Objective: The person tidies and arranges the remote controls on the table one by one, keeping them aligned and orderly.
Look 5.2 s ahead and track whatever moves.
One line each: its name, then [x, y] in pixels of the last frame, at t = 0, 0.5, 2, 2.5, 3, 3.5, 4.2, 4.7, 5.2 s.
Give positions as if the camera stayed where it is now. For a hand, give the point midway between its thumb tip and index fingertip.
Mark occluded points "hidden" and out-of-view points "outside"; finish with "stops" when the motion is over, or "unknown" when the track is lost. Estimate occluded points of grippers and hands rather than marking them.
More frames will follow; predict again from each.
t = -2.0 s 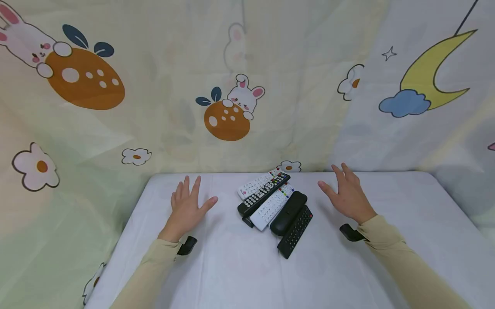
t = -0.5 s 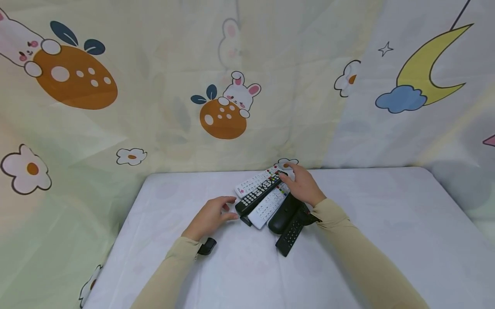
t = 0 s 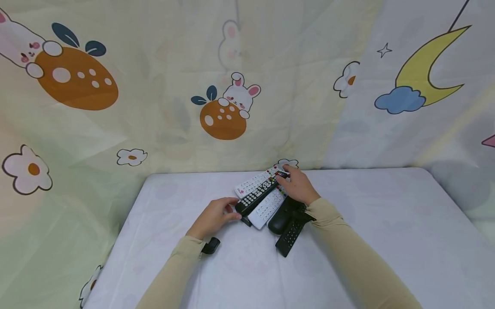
black remote with white buttons: [261, 193] [261, 194] [246, 191] [238, 193] [229, 194] [219, 196] [210, 199] [203, 202] [200, 204]
left hand: [241, 210] [242, 210] [230, 211] [224, 212] [217, 215] [209, 218] [202, 223] [197, 225] [194, 227]
right hand: [283, 171] [282, 173] [265, 170] [255, 170] [245, 170] [234, 172] [221, 175] [212, 180] [207, 181]

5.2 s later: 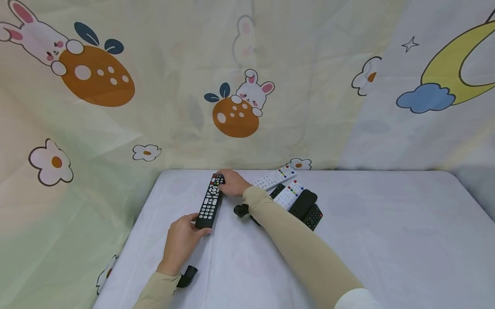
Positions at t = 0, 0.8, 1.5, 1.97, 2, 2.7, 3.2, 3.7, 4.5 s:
left hand: [205, 224] [205, 227] [204, 220] [208, 211] [209, 211] [225, 195] [239, 184] [247, 186] [252, 192]
right hand: [218, 179] [218, 182] [222, 173] [232, 167] [233, 167] [260, 164] [273, 161] [285, 161] [292, 166]

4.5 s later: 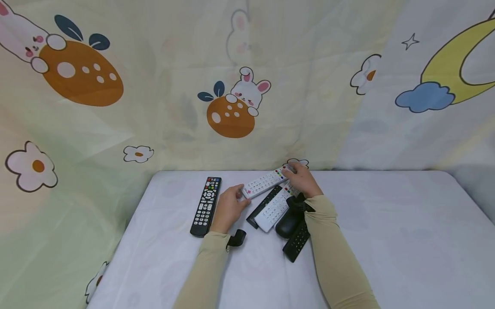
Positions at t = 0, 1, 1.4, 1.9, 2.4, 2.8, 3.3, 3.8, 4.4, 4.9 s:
white remote with pink logo: [266, 182] [257, 181] [254, 181] [251, 186] [242, 194] [236, 200] [231, 202] [227, 203] stops
left hand: [248, 194] [241, 193] [239, 195] [240, 203] [234, 212] [228, 220] [226, 226] [223, 227] stops
right hand: [289, 166] [280, 164] [280, 160] [272, 166] [261, 171] [253, 175] [242, 177] [233, 177] [231, 179] [229, 180]

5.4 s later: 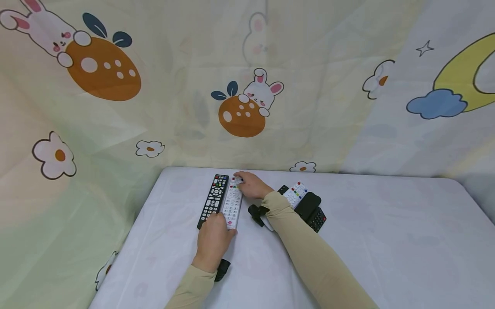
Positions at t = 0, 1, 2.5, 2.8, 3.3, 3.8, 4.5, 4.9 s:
slim black remote: [282, 190] [282, 190] [282, 190] [270, 203] [270, 203] [267, 204] [260, 205] [256, 205]
left hand: [230, 228] [233, 220] [260, 217] [262, 218] [260, 222] [259, 224] [252, 226] [251, 226]
right hand: [237, 179] [254, 176] [281, 180] [282, 183] [281, 185] [276, 185] [264, 184] [259, 182]

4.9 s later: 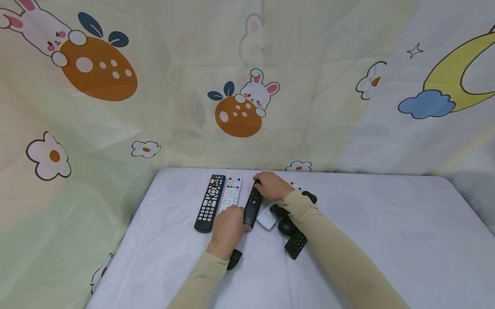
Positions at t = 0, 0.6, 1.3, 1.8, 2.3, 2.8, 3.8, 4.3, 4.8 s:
white remote with colored buttons: [271, 213] [271, 213] [271, 213] [271, 213] [271, 213] [271, 213] [271, 213] [271, 213] [285, 203]
left hand: [248, 225] [247, 226] [248, 223] [248, 224] [247, 223] [249, 221] [261, 218] [264, 220] [264, 221]
right hand: [256, 182] [250, 182] [246, 182] [246, 183] [246, 183] [258, 177] [287, 175] [292, 176] [294, 179]

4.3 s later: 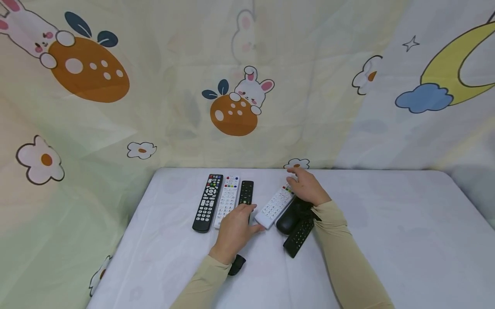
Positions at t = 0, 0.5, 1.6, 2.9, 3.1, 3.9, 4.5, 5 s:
white remote with colored buttons: [275, 206] [276, 205] [274, 199] [268, 204] [265, 205] [262, 205] stops
left hand: [262, 219] [262, 220] [258, 218] [256, 225] [256, 226] [257, 228] stops
right hand: [290, 174] [292, 177] [287, 176] [278, 177] [276, 177] [266, 175] [261, 177] [259, 179]

